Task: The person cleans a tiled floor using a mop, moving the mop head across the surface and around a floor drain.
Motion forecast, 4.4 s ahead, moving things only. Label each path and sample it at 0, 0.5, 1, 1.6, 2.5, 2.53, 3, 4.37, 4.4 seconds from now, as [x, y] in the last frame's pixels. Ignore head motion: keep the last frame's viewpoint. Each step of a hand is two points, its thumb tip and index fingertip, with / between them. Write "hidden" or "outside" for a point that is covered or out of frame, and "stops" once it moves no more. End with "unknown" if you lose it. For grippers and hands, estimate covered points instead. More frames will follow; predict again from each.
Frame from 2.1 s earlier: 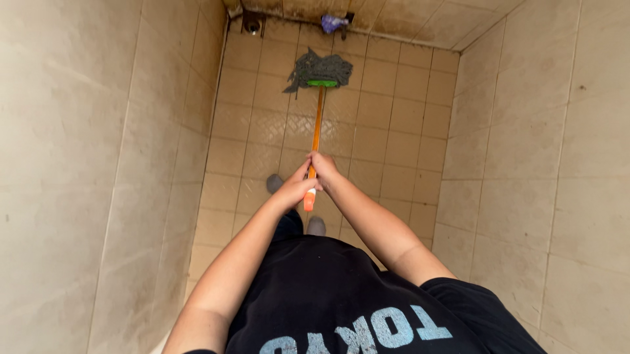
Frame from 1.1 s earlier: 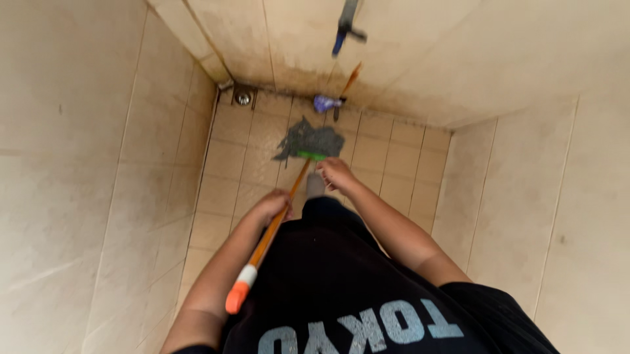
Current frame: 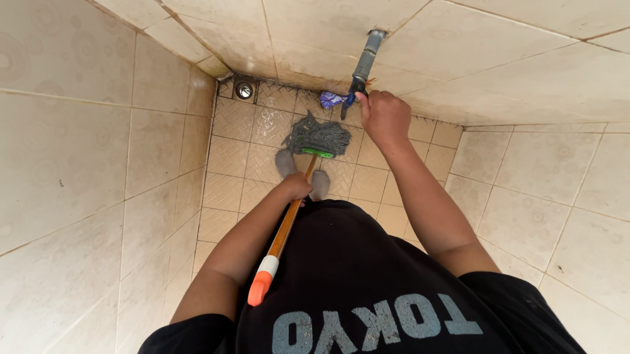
string mop with orange handle: [307, 177] [305, 178] [300, 189] [299, 220] [285, 197] [284, 195] [276, 224] [273, 278] [272, 283]
black tap lever: [361, 90] [360, 90] [353, 96] [351, 133] hidden hidden hidden hidden hidden
left hand: [309, 187]/[306, 185] [307, 188]/[304, 188] [300, 200]/[297, 197] [293, 235]/[294, 236] [279, 225]/[281, 226] [278, 227]/[281, 228] [271, 281]/[274, 259] outside outside
right hand: [357, 95]/[373, 108] [353, 91]/[356, 115] [345, 97]/[350, 120] [338, 185]/[337, 203] [282, 195]/[281, 203] [279, 199]/[278, 207] [273, 239]/[271, 241] [282, 259]/[280, 258] [280, 263]/[279, 261]

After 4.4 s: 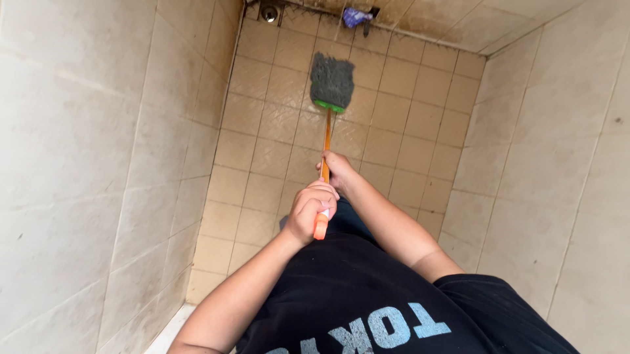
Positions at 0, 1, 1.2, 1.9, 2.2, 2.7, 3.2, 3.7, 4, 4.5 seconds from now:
string mop with orange handle: [328, 142] [331, 120] [341, 101] [337, 127] [347, 110] [347, 113] [342, 126] [358, 124] [365, 127] [341, 116]
left hand: [322, 206]/[325, 215] [338, 217]/[354, 207] [357, 222]/[367, 197] [377, 218]/[367, 205] [384, 204]/[376, 199] [381, 219]/[373, 207] [373, 222]/[362, 213] [364, 222]/[362, 217] [359, 219]/[356, 214] [352, 196]/[344, 196]
right hand: [323, 154]/[321, 156] [335, 136]/[332, 141] [347, 128]/[344, 116] [336, 155]/[337, 159] [342, 134]/[346, 139] [344, 141]/[344, 143] [338, 156]/[341, 159] [351, 155]/[353, 159] [349, 157]/[352, 159] [327, 148]/[329, 148]

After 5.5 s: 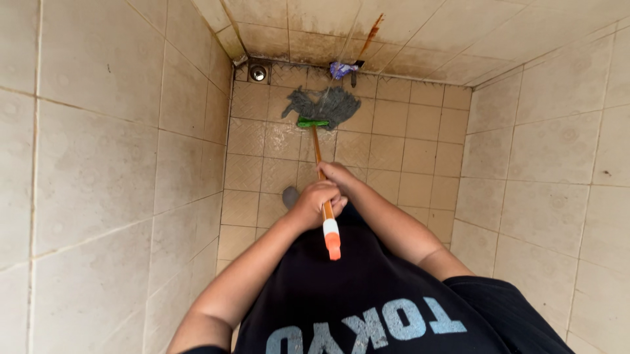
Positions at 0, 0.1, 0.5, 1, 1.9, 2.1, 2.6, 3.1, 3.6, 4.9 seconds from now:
string mop with orange handle: [318, 157] [322, 152] [340, 124] [352, 108] [346, 110] [344, 110] [332, 135] [327, 182] [313, 240] [240, 331]
black tap lever: hidden hidden outside [399, 18] outside outside hidden hidden hidden hidden
left hand: [344, 203]/[328, 204] [348, 189]/[331, 192] [361, 152]/[345, 156] [366, 106]/[354, 115] [362, 112]/[349, 118] [365, 117]/[352, 121] [363, 207]/[353, 192] [368, 267]/[354, 265] [355, 329]/[337, 332] outside
right hand: [319, 167]/[320, 174] [324, 160]/[324, 170] [375, 56]/[392, 45] [392, 35]/[392, 21] [402, 39]/[407, 26] [368, 112]/[372, 97] [330, 160]/[327, 147] [326, 196]/[324, 183] [315, 237]/[314, 244] [251, 304]/[252, 308]

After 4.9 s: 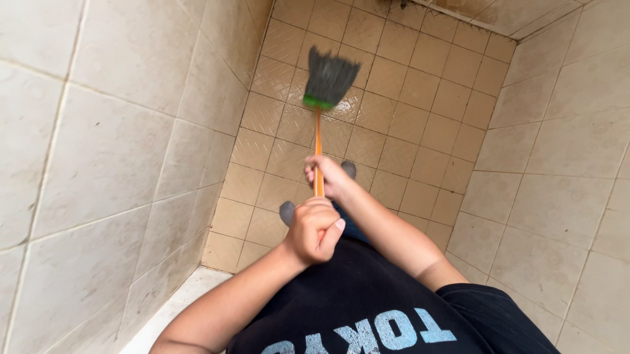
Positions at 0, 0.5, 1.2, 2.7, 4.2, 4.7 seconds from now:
string mop with orange handle: [318, 148] [293, 170] [313, 73] [268, 176] [212, 217] [261, 143]
left hand: [340, 221]/[330, 229] [316, 274]/[303, 270] [342, 145]/[335, 137] [294, 292]/[279, 302] [205, 293]/[201, 303] [266, 208]/[265, 212]
right hand: [309, 159]/[309, 164] [292, 188]/[293, 190] [314, 98]/[316, 101] [278, 193]/[276, 196] [209, 242]/[213, 243] [262, 173]/[267, 171]

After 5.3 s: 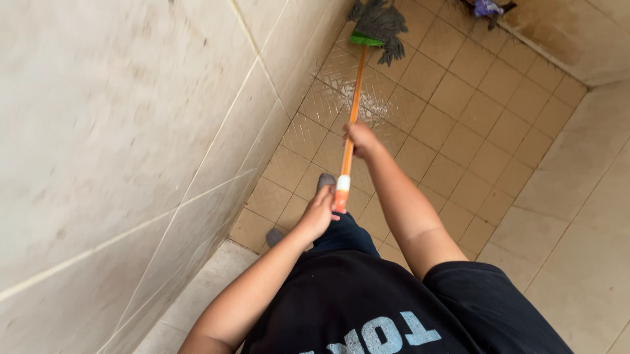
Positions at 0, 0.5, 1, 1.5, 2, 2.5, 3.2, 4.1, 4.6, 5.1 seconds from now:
string mop with orange handle: [355, 106] [291, 198] [296, 185] [348, 112] [321, 174] [294, 222] [354, 138] [333, 273] [357, 251] [406, 124]
left hand: [332, 190]/[341, 191] [278, 264]/[271, 258] [293, 254]/[290, 253] [333, 183]/[332, 171] [297, 291]/[307, 286] [276, 332]/[276, 332] [375, 203]/[372, 209] outside outside [432, 213]/[426, 214]
right hand: [345, 127]/[345, 126] [279, 217]/[280, 216] [290, 208]/[291, 207] [343, 130]/[343, 130] [316, 189]/[315, 191] [296, 226]/[294, 231] [347, 140]/[346, 145] [323, 268]/[324, 273] [346, 257]/[344, 262] [386, 141]/[388, 147]

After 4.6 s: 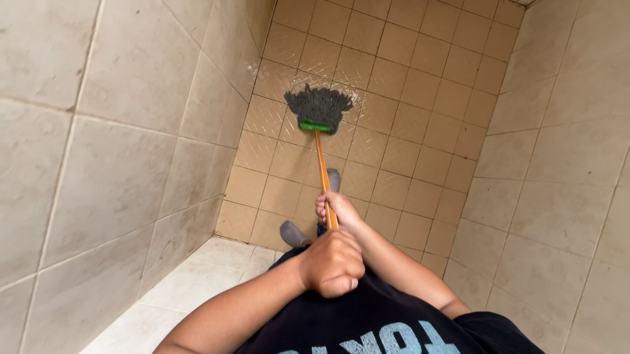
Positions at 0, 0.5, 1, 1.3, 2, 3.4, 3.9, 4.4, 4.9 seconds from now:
string mop with orange handle: [324, 171] [350, 56] [351, 101] [355, 174] [368, 135] [391, 183] [401, 153] [434, 41] [434, 82]
left hand: [350, 286]/[342, 277] [384, 116]/[380, 120] [379, 198]/[373, 199] [382, 298]/[369, 283] [402, 228]/[393, 219] [424, 301]/[416, 299] [436, 256]/[426, 253] [475, 101]/[474, 94] [471, 178]/[462, 177]
right hand: [323, 196]/[322, 200] [341, 89]/[345, 94] [341, 136]/[342, 137] [345, 195]/[345, 196] [358, 159]/[358, 160] [372, 198]/[373, 204] [385, 179]/[384, 181] [413, 75]/[411, 82] [413, 118]/[409, 122]

